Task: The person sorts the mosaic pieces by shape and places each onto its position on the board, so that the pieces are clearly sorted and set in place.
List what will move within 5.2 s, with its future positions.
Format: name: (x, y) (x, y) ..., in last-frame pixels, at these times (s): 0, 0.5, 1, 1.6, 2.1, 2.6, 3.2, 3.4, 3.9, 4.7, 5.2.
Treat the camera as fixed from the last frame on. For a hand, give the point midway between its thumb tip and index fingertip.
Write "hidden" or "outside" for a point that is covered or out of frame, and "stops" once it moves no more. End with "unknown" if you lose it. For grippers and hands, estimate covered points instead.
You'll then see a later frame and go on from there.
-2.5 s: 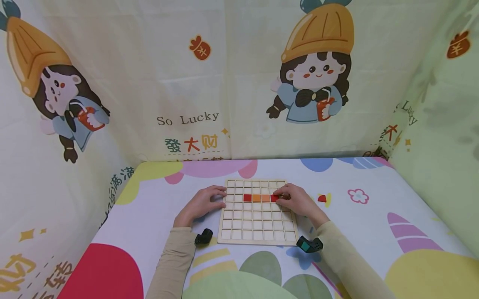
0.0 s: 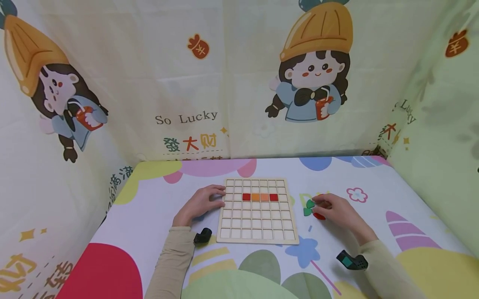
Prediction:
green quarter-circle mosaic piece: (310, 203) (307, 201) (305, 200) (300, 199) (298, 198) (296, 198) (298, 200) (298, 201) (294, 199) (277, 196) (269, 197)
right hand: (314, 207) (305, 202) (306, 202) (302, 202) (301, 200) (298, 199) (299, 201) (299, 202) (295, 201) (278, 198) (269, 200)

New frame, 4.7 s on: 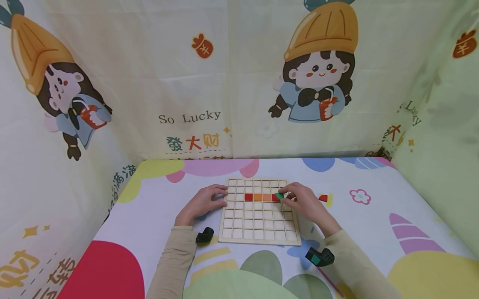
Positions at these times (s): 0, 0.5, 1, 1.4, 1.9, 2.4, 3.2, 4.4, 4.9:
green quarter-circle mosaic piece: (279, 196) (271, 197) (259, 200) (252, 203) stops
right hand: (280, 199) (271, 200) (259, 202) (251, 205) (249, 207) (248, 207) (248, 207) (311, 200) (311, 211)

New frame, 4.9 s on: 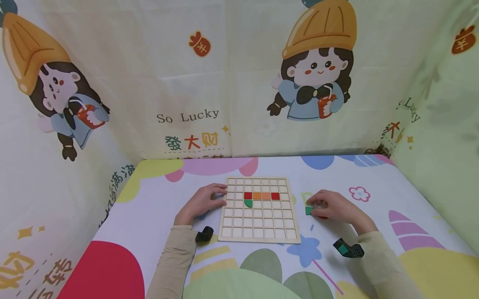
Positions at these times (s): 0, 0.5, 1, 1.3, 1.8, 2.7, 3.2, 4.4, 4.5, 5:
green quarter-circle mosaic piece: (309, 211) (307, 208) (304, 207) (304, 206) (303, 205) (297, 200) (285, 203) (259, 203) stops
right hand: (311, 209) (307, 211) (305, 209) (306, 209) (305, 209) (298, 202) (286, 206) (259, 205) stops

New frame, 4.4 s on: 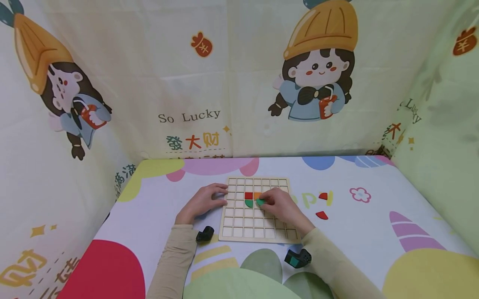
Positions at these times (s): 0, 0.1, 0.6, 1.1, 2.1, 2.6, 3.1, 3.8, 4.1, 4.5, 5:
right hand: (259, 205) (259, 205) (258, 206) (257, 206) (258, 206) (266, 204) (297, 205) (321, 209) (320, 212) (320, 217) (318, 213)

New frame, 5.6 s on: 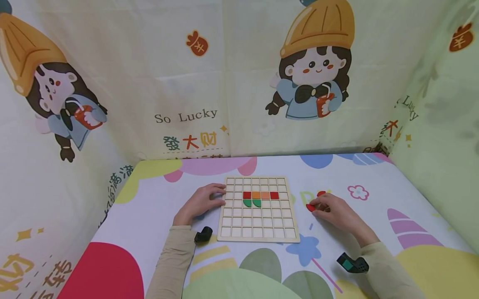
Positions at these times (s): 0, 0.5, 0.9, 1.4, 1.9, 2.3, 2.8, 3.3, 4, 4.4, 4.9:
red quarter-circle mosaic piece: (311, 208) (311, 208) (310, 208) (309, 207) (304, 205) (304, 203) (300, 199) (294, 194) (281, 196) (278, 197) (273, 199)
right hand: (314, 211) (313, 211) (313, 212) (312, 210) (306, 209) (306, 208) (302, 202) (296, 197) (282, 199) (279, 199) (272, 202)

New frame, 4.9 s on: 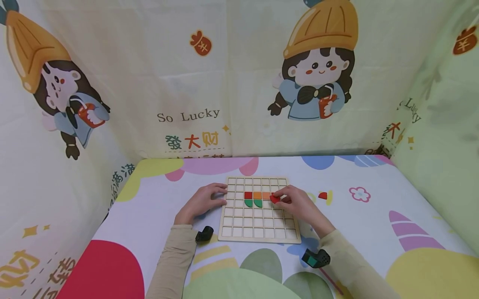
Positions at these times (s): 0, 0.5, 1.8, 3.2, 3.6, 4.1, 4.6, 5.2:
right hand: (274, 202) (269, 204) (268, 206) (268, 205) (275, 204) (306, 200) (330, 198) (323, 198)

